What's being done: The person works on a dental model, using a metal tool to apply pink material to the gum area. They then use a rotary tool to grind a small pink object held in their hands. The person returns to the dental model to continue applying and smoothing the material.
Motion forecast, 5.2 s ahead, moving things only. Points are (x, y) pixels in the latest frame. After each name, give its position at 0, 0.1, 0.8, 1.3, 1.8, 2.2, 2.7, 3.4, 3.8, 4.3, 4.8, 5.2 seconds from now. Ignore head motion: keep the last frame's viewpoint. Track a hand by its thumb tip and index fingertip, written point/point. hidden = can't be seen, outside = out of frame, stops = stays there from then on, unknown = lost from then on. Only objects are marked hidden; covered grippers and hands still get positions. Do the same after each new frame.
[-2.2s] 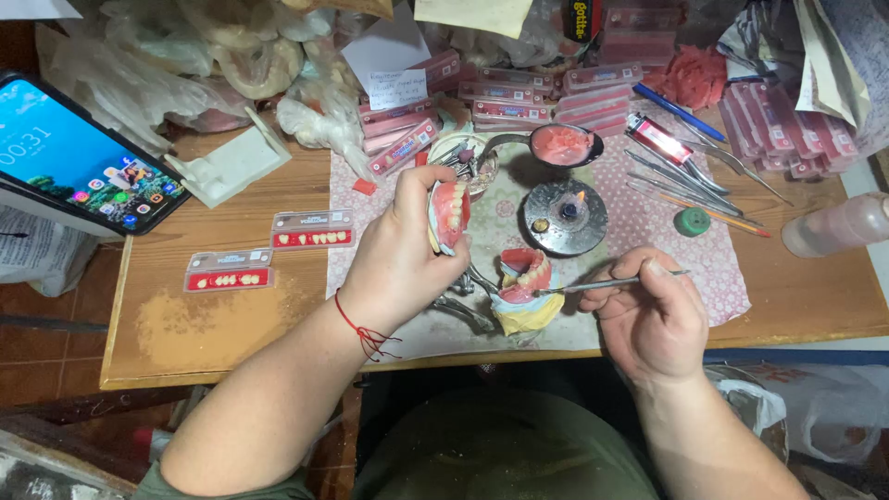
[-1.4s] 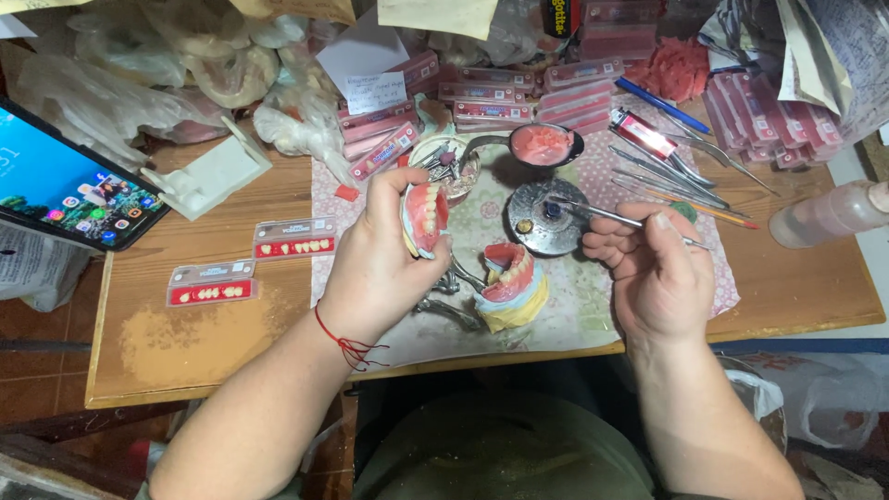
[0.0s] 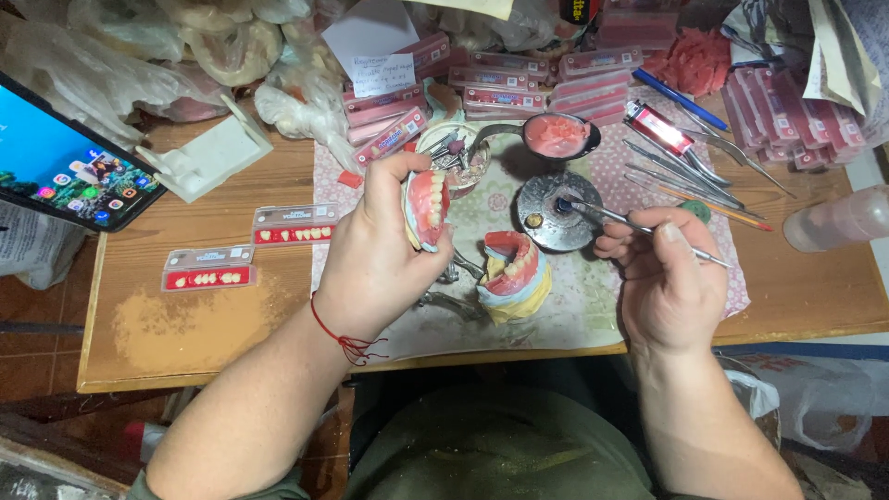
metal wax carving tool: (645, 231) (648, 243) (602, 309) (612, 307) (615, 318) (591, 336) (598, 274) (595, 279) (600, 278) (582, 284) (593, 274) (602, 271)
right hand: (667, 231)/(639, 219) (664, 243)/(633, 228) (622, 325)/(591, 311) (637, 321)/(599, 306) (636, 330)/(598, 317) (610, 355)/(582, 333) (620, 265)/(594, 267) (618, 270)/(596, 275) (620, 270)/(597, 278) (605, 277)/(579, 281) (616, 264)/(591, 268) (623, 262)/(599, 268)

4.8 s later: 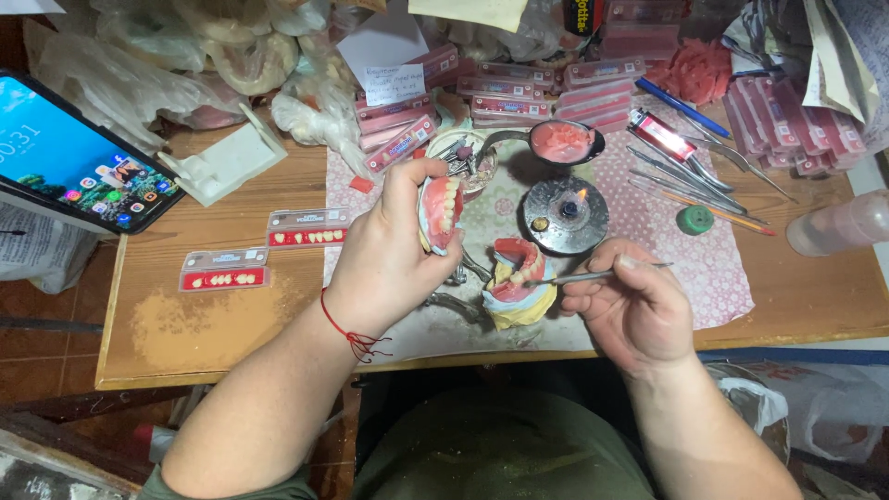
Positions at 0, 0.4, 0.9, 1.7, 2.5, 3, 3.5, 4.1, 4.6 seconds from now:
metal wax carving tool: (597, 275) (606, 272) (631, 239) (676, 178) (679, 171) (665, 165) (658, 168) (659, 164) (647, 171)
right hand: (620, 265)/(596, 269) (627, 262)/(603, 268) (695, 211)/(668, 205) (680, 170)/(660, 163) (687, 163)/(660, 157) (692, 151)/(659, 154) (677, 163)/(655, 158) (681, 158)/(661, 153) (664, 166)/(642, 159)

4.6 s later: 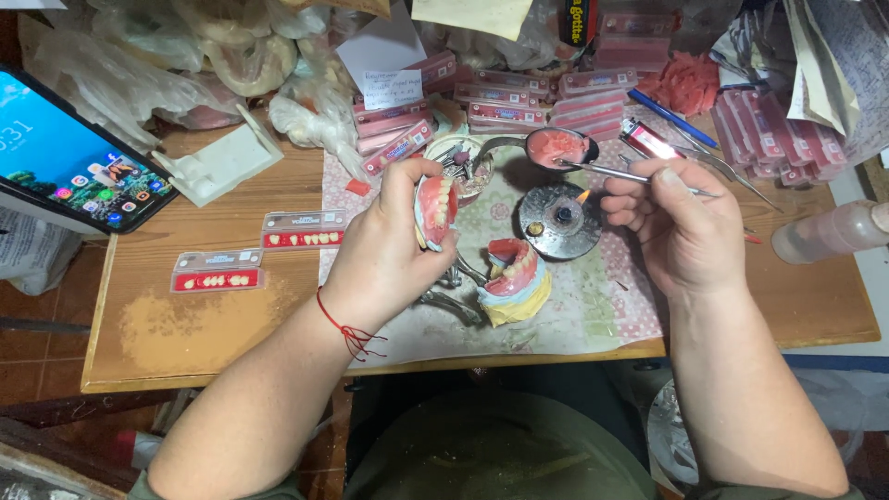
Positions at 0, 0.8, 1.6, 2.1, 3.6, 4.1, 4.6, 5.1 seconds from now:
metal wax carving tool: (642, 179) (650, 216) (648, 218) (593, 272) (602, 276) (672, 185) (635, 265) (631, 269)
left hand: (444, 237)/(431, 175) (443, 236)/(429, 175) (445, 241)/(433, 176) (446, 239)/(435, 176) (447, 242)/(435, 178) (451, 243)/(437, 176) (451, 239)/(437, 170) (442, 238)/(451, 185)
right hand: (658, 174)/(637, 168) (680, 206)/(653, 207) (677, 208)/(650, 209) (631, 263)/(606, 264) (632, 267)/(609, 268) (691, 183)/(673, 178) (630, 276)/(608, 254) (636, 273)/(620, 247)

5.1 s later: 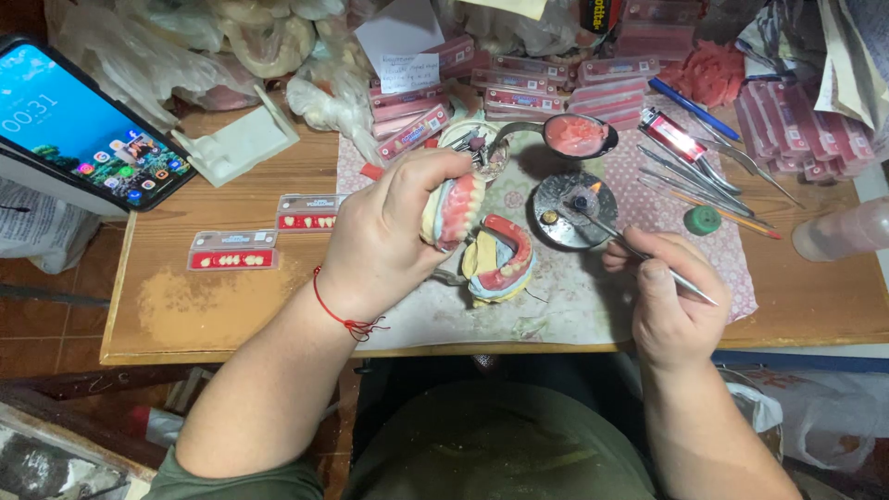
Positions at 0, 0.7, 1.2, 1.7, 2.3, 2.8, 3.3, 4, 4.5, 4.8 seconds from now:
metal wax carving tool: (645, 257) (648, 243) (648, 247) (648, 249) (650, 249) (651, 249) (650, 249) (527, 313) (522, 311) (520, 310)
left hand: (455, 219)/(466, 164) (468, 218)/(467, 166) (468, 222)/(473, 171) (481, 223)/(479, 176) (486, 229)/(485, 181) (486, 230)/(485, 183) (487, 230)/(486, 182) (459, 230)/(487, 183) stops
right hand: (650, 261)/(634, 234) (660, 245)/(637, 226) (650, 249)/(638, 234) (649, 247)/(643, 237) (655, 249)/(645, 238) (655, 248)/(644, 239) (656, 248)/(644, 237) (555, 366)/(537, 331) (544, 365)/(526, 330) (540, 364)/(525, 330)

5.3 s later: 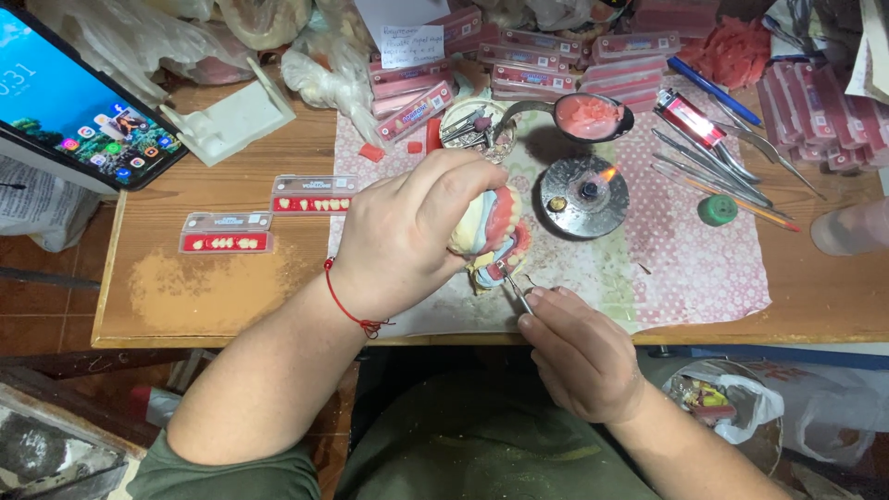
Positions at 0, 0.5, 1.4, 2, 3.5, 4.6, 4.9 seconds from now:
metal wax carving tool: (524, 301) (525, 298) (526, 297) (518, 300) (633, 277) (659, 233) (651, 238)
articulator with upper and lower denture models: (486, 236) (487, 237) (487, 235) (487, 235) (487, 235) (487, 272) (486, 259)
left hand: (460, 228)/(493, 172) (452, 229)/(494, 172) (466, 223)/(494, 173) (477, 220)/(495, 172) (475, 209)/(499, 174) (495, 223)/(522, 235) (494, 235)/(560, 218)
right hand: (538, 351)/(526, 324) (544, 354)/(531, 318) (550, 357)/(533, 321) (538, 369)/(525, 326) (642, 334)/(637, 255) (666, 241)/(683, 222) (679, 242)/(685, 228)

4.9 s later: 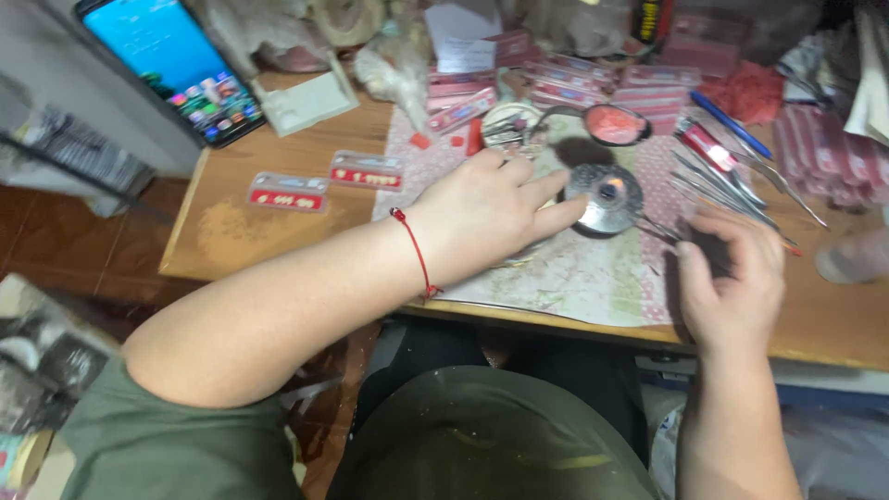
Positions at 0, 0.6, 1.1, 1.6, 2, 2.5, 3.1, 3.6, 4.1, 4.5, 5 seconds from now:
articulator with upper and lower denture models: (511, 238) (513, 213) (513, 213) (513, 213) (513, 213) (513, 213) (513, 213) (513, 213) (513, 213) (513, 213) hidden
red card of denture teeth: (288, 193) (288, 193) (285, 185) (242, 183) (238, 193) stops
red card of denture teeth: (365, 172) (365, 172) (354, 163) (341, 187) (347, 188) (348, 185) (349, 191) (346, 174) (356, 170) stops
left hand: (522, 211)/(582, 199) (184, 214)/(165, 224) (305, 249)/(298, 192) (267, 219)/(259, 183) (323, 202)/(316, 208) (330, 193)/(319, 202) (329, 199)/(318, 197) (329, 187)/(320, 191) (266, 374)/(265, 359) outside outside
right hand: (686, 240)/(692, 228) (452, 336)/(456, 325) (314, 265)/(341, 183) (319, 261)/(330, 199) (326, 266)/(338, 183) (326, 265)/(341, 181) (326, 265)/(343, 182) (317, 265)/(345, 175) (295, 328)/(319, 356) (353, 427)/(353, 430) outside

